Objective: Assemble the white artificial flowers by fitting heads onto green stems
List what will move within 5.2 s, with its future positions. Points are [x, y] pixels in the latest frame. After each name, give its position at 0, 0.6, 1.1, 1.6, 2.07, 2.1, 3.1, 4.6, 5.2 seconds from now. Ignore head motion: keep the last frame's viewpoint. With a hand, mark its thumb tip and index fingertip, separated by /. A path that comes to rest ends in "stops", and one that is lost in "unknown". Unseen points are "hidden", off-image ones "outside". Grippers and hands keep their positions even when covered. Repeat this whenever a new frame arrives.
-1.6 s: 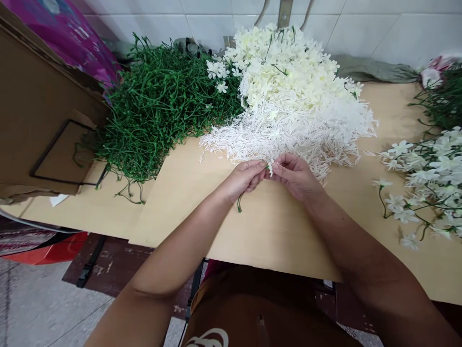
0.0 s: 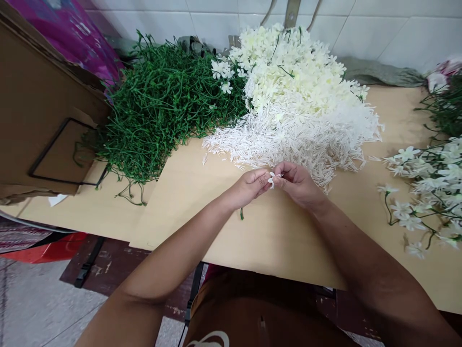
green plastic stem: [242, 210] [245, 205] [245, 204] [244, 206] [243, 210] [242, 210] [260, 181] [260, 189] [260, 189]
white flower head: [271, 179] [274, 174] [274, 173] [276, 174] [276, 180] [276, 181] [285, 188] [279, 210] [279, 210]
left hand: [280, 174]/[266, 186] [275, 168]/[263, 182] [273, 168]/[266, 180] [277, 169]/[266, 182] [279, 173]/[268, 187] [279, 174]/[268, 187] [266, 165]/[260, 182] [267, 166]/[263, 176] [275, 171]/[268, 171]
right hand: [271, 182]/[278, 180] [278, 175]/[275, 173] [278, 175]/[277, 173] [277, 177]/[280, 175] [275, 182]/[280, 180] [275, 183]/[280, 180] [286, 193]/[288, 190] [301, 121]/[309, 120] [269, 175]/[275, 177]

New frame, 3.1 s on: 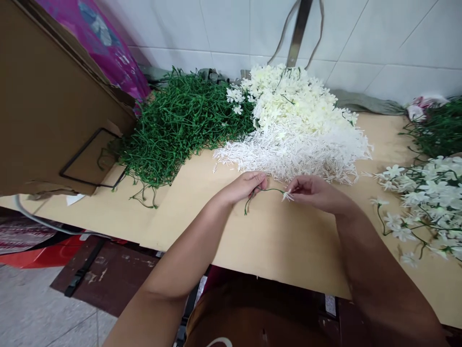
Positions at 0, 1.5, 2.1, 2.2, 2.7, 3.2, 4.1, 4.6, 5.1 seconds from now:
white flower head: [287, 196] [282, 216] stops
white flower head: hidden hidden hidden hidden hidden [282, 143] [292, 173] [289, 173] [287, 183]
left hand: [271, 175]/[265, 189] [272, 176]/[267, 185] [278, 181]/[272, 180] [279, 183]/[272, 181] [284, 178]/[278, 180] [282, 144]/[281, 146] [293, 173]/[287, 175] [284, 177]/[280, 179] [246, 211]/[261, 212]
right hand: [288, 200]/[290, 197] [301, 139]/[307, 139] [273, 184]/[278, 186] [273, 183]/[280, 186] [285, 182]/[286, 185] [303, 168]/[304, 170] [296, 173]/[296, 175] [292, 175]/[297, 176] [287, 181]/[293, 181]

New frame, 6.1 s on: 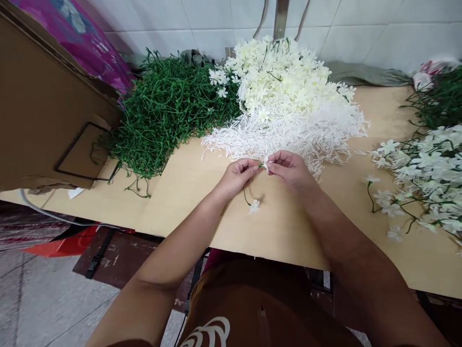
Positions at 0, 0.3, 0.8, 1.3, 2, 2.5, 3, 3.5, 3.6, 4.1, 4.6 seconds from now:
white flower head: [254, 206] [252, 206] [257, 204] [256, 202] [261, 200] [248, 204] [254, 204] [247, 205] [245, 205] [244, 205] hidden
white flower head: [266, 164] [266, 164] [263, 167] [260, 170] [259, 173] [262, 169] [261, 174] [259, 171] [257, 174] [265, 171] hidden
left hand: [265, 168]/[259, 170] [266, 170]/[261, 171] [266, 167]/[258, 171] [261, 170]/[255, 173] [261, 173]/[254, 177] [264, 167]/[257, 179] [266, 170]/[254, 181] [261, 170]/[251, 182] [261, 171]/[251, 182] [261, 164]/[256, 178] [263, 171]/[260, 181]
right hand: [264, 166]/[269, 163] [263, 167]/[269, 165] [259, 170]/[267, 167] [256, 174]/[266, 171] [254, 177]/[265, 174] [261, 170]/[266, 170] [257, 180]/[266, 175] [255, 177]/[262, 174] [254, 178]/[262, 175] [264, 169]/[274, 171] unknown

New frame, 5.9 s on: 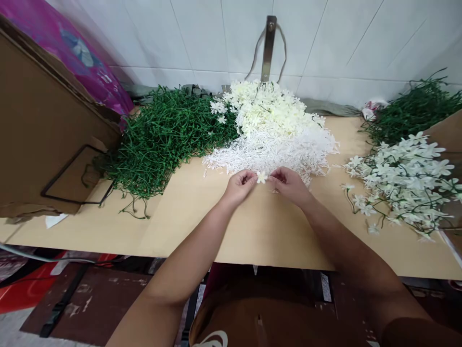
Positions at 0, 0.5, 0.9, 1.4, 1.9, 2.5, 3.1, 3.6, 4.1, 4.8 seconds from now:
white flower head: [262, 177] [260, 178] [260, 178] [259, 179] [260, 178] [262, 178] [260, 183] stops
left hand: [261, 178]/[255, 181] [259, 179]/[254, 182] [259, 179]/[254, 182] [259, 180]/[254, 182] [262, 180]/[255, 182] [264, 181]/[257, 181] [221, 152]/[223, 151] [211, 139]/[212, 138] [193, 116]/[194, 113] [182, 83]/[187, 83]
right hand: [266, 180]/[271, 180] [271, 181]/[271, 184] [265, 175]/[268, 175] [264, 179]/[265, 179] [260, 181]/[263, 181] [263, 178]/[268, 178] [257, 184]/[262, 184] stops

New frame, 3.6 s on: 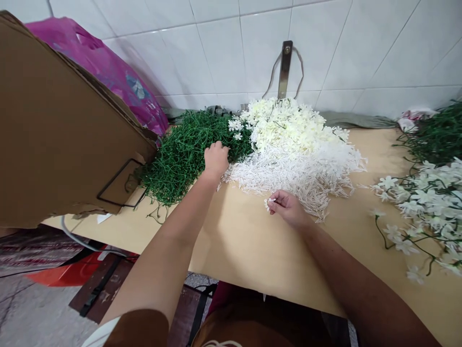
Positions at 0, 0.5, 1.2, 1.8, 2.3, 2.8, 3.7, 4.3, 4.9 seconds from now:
green plastic stem: hidden hidden [208, 111] [252, 221] [249, 218] [251, 219] [249, 221] [249, 221] [251, 215]
left hand: [228, 154]/[229, 153] [212, 134]/[214, 132] [204, 109]/[209, 108] [276, 202]/[272, 210] [276, 201]/[271, 210] [277, 200]/[271, 209] [275, 203]/[270, 211] [275, 203]/[271, 210] [273, 195]/[269, 204]
right hand: [267, 204]/[271, 204] [266, 205]/[271, 204] [267, 205]/[271, 205] [277, 201]/[277, 200] [276, 201]/[279, 199] [271, 204]/[278, 202] [270, 205]/[279, 203] [268, 206]/[277, 202] [274, 198]/[278, 199]

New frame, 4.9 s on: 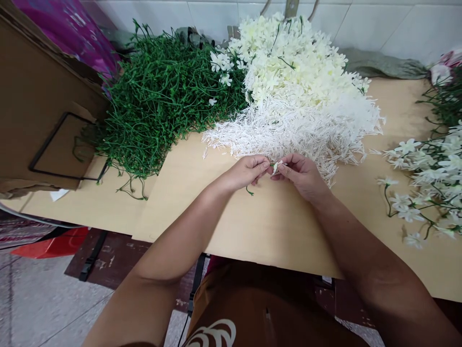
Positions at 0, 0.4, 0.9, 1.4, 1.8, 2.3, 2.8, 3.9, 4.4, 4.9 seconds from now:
white flower head: [276, 167] [276, 166] [276, 164] [277, 165] [277, 165] [276, 166] [275, 170] [272, 171] [273, 169] [292, 163]
green plastic stem: [248, 187] [250, 188] [249, 187] [248, 189] [247, 191] [246, 191] [246, 192] [249, 193] [252, 193] [270, 162]
right hand: [277, 167]/[280, 168] [276, 166]/[279, 166] [280, 167]/[279, 165] [279, 167]/[280, 167] [279, 167]/[280, 166] [277, 168]/[277, 171] [272, 172]/[277, 175] [270, 173]/[275, 180] [271, 173]/[277, 180] [288, 167]/[294, 174]

